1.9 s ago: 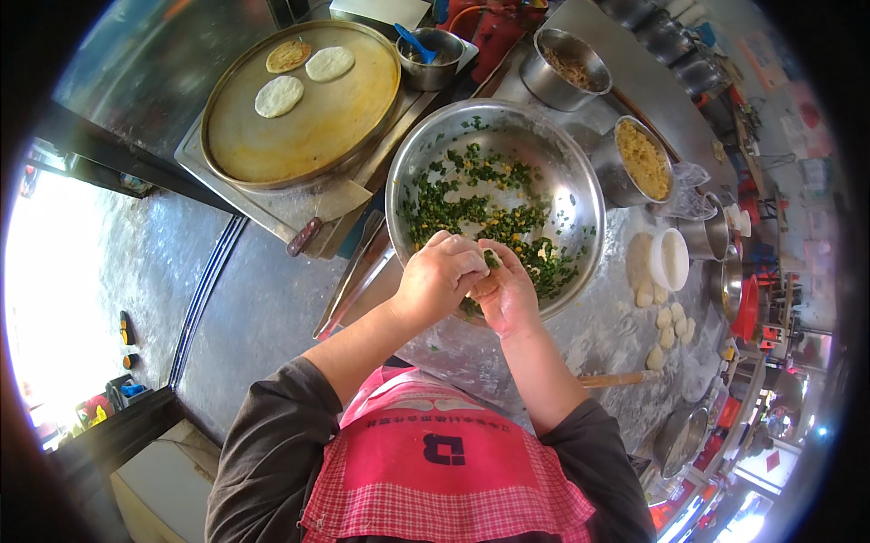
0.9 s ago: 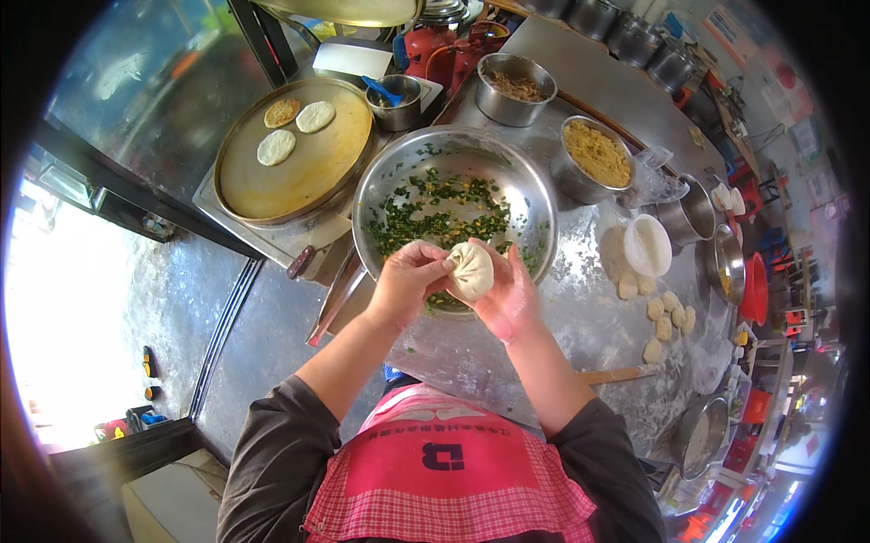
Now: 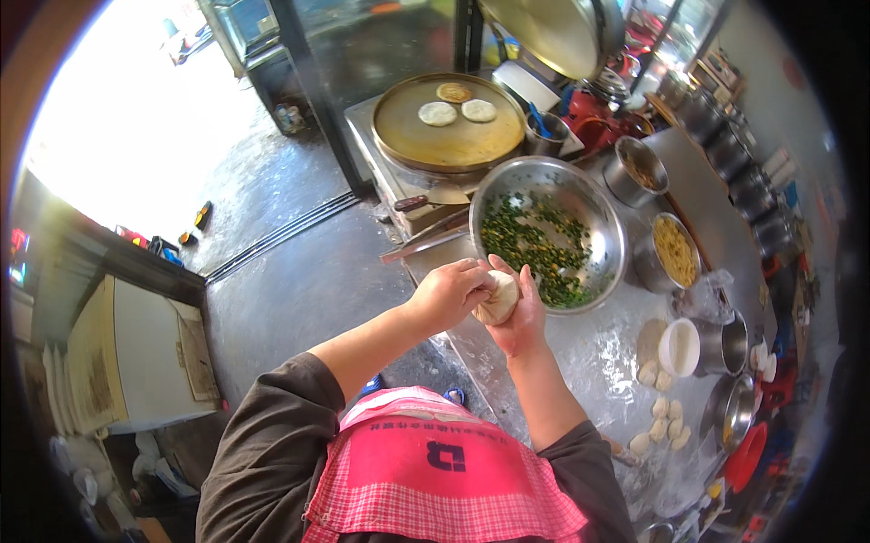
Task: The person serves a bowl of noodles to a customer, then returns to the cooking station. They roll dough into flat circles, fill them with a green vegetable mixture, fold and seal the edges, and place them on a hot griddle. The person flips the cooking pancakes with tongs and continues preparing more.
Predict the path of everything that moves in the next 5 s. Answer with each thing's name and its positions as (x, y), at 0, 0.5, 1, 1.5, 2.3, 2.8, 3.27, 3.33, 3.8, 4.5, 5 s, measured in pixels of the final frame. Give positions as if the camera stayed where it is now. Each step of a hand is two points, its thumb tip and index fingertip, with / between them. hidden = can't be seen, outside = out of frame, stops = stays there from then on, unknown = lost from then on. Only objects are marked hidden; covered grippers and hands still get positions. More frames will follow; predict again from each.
pleated filled dough bun: (496, 296) (313, 275) (226, 264) (272, 204) (277, 143) (307, 131) (364, 119) (368, 121) (375, 122) (370, 117) (381, 124)
left hand: (484, 293)/(486, 285) (303, 280)/(300, 267) (220, 270)/(216, 262) (265, 204)/(263, 195) (265, 143)/(270, 140) (298, 136)/(303, 121) (356, 122)/(359, 117) (361, 121)/(365, 115) (372, 122)/(376, 117) (365, 112)/(373, 108) (375, 119)/(382, 116)
right hand: (530, 267)/(493, 258) (327, 240)/(306, 248) (231, 234)/(223, 248) (283, 177)/(268, 191) (295, 122)/(280, 135) (329, 117)/(313, 124) (383, 108)/(373, 111) (385, 111)/(377, 113) (393, 114)/(384, 114) (394, 111)/(381, 111) (408, 117)/(391, 115)

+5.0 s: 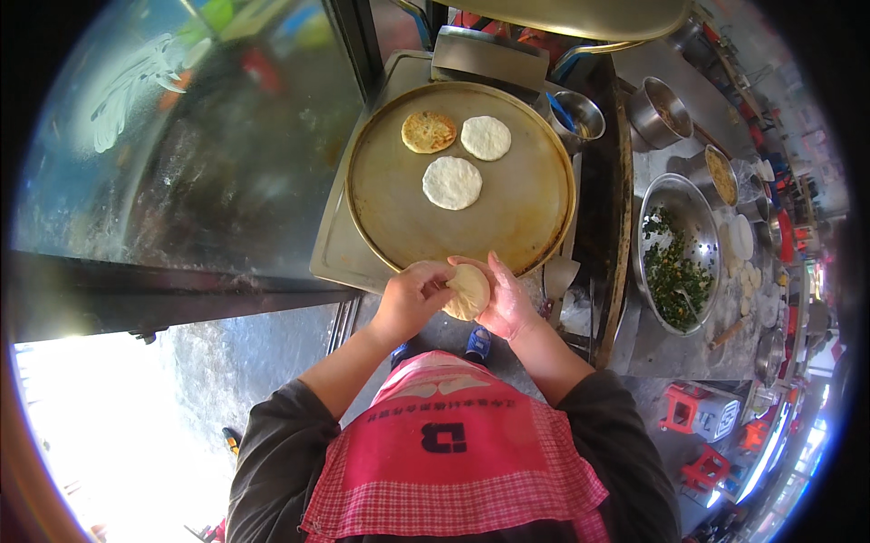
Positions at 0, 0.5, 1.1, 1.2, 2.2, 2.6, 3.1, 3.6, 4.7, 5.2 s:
pleated filled dough bun: (465, 291) (467, 269) (409, 201) (411, 200) (428, 226) (435, 229) (440, 231) (445, 233) (450, 238) (452, 228)
larger round stuffed pancake: (451, 183) (451, 183) (471, 203) (478, 205) (509, 200) stops
left hand: (448, 290)/(447, 276) (459, 273)/(459, 239) (419, 217)/(414, 199) (421, 213)/(415, 194) (443, 218)/(422, 195) (443, 231)/(429, 202) (448, 241)/(450, 210) (463, 243)/(462, 208) (468, 249)/(465, 210) (448, 262)/(439, 221)
right hand: (494, 252)/(454, 261) (512, 220)/(479, 215) (457, 237)/(461, 209) (463, 240)/(467, 212) (502, 277)/(505, 244) (510, 293)/(510, 264) (516, 297)/(514, 271) (520, 293)/(514, 273) (500, 276)/(498, 257) (457, 262)/(463, 221)

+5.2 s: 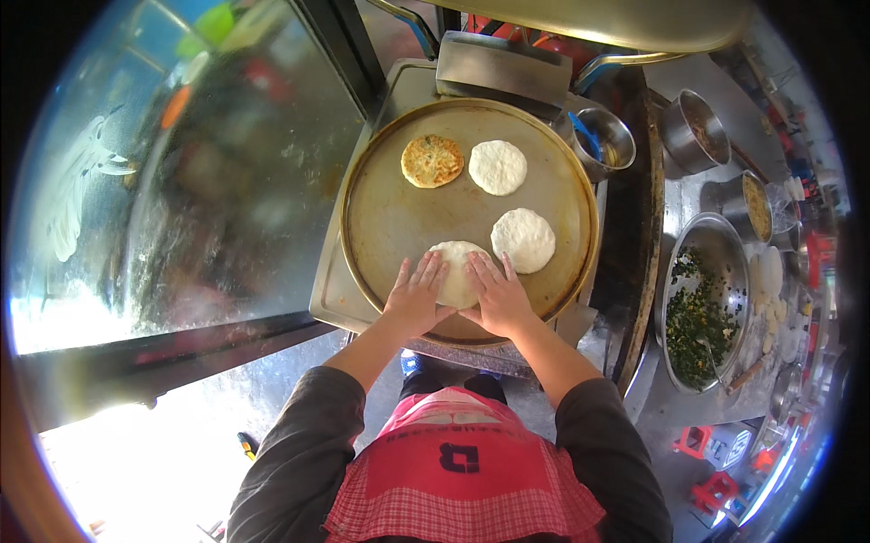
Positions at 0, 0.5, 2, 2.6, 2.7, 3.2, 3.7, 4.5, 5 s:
pleated filled dough bun: (458, 274) (456, 273) (428, 230) stops
golden browned pancake: (432, 162) (432, 162) (432, 162) (432, 162) (432, 162) (432, 162) (432, 162) (440, 162) (449, 143)
smaller round stuffed pancake: (498, 167) (498, 167) (498, 167) (491, 164) (492, 153) (487, 166) (517, 155) stops
larger round stuffed pancake: (522, 240) (523, 240) (499, 227) stops
metal tongs: (643, 383) (643, 383) (609, 391) (532, 207) (526, 192) (506, 205) (495, 213) (460, 204) (527, 231)
left hand: (453, 308)/(444, 263) (464, 332)/(459, 285) (467, 260)/(448, 219) (417, 363)/(418, 342) (418, 367)/(421, 346) (422, 378)/(423, 357) (418, 383)/(419, 364) (400, 381)/(401, 363) (416, 380)/(419, 363)
right hand: (463, 311)/(470, 266) (492, 323)/(497, 286) (588, 429)/(618, 405) (544, 236)/(536, 229) (537, 227)/(530, 215) (545, 247)/(539, 211) (532, 255)/(535, 228) (531, 242)/(510, 206) (554, 280)/(560, 251)

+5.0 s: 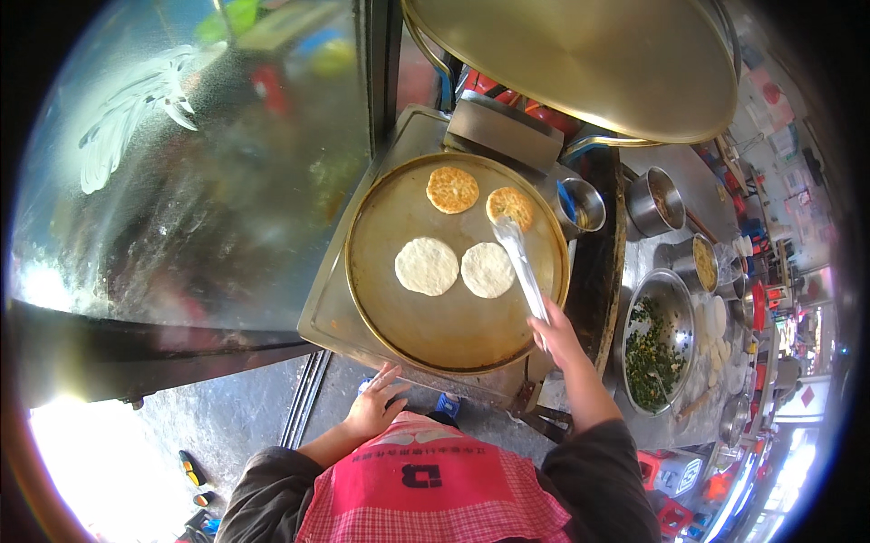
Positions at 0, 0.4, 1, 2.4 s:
larger round stuffed pancake: (488, 269) (487, 266) (479, 240) (483, 243)
metal tongs: (523, 274) (513, 300) (492, 264) (508, 300)
left hand: (403, 404)/(407, 387) (418, 406)/(423, 389) (422, 413)/(426, 397) (456, 307)/(436, 267)
right hand: (532, 319)/(537, 296) (522, 336)/(516, 321) (524, 308)/(518, 281) (524, 350)/(525, 351)

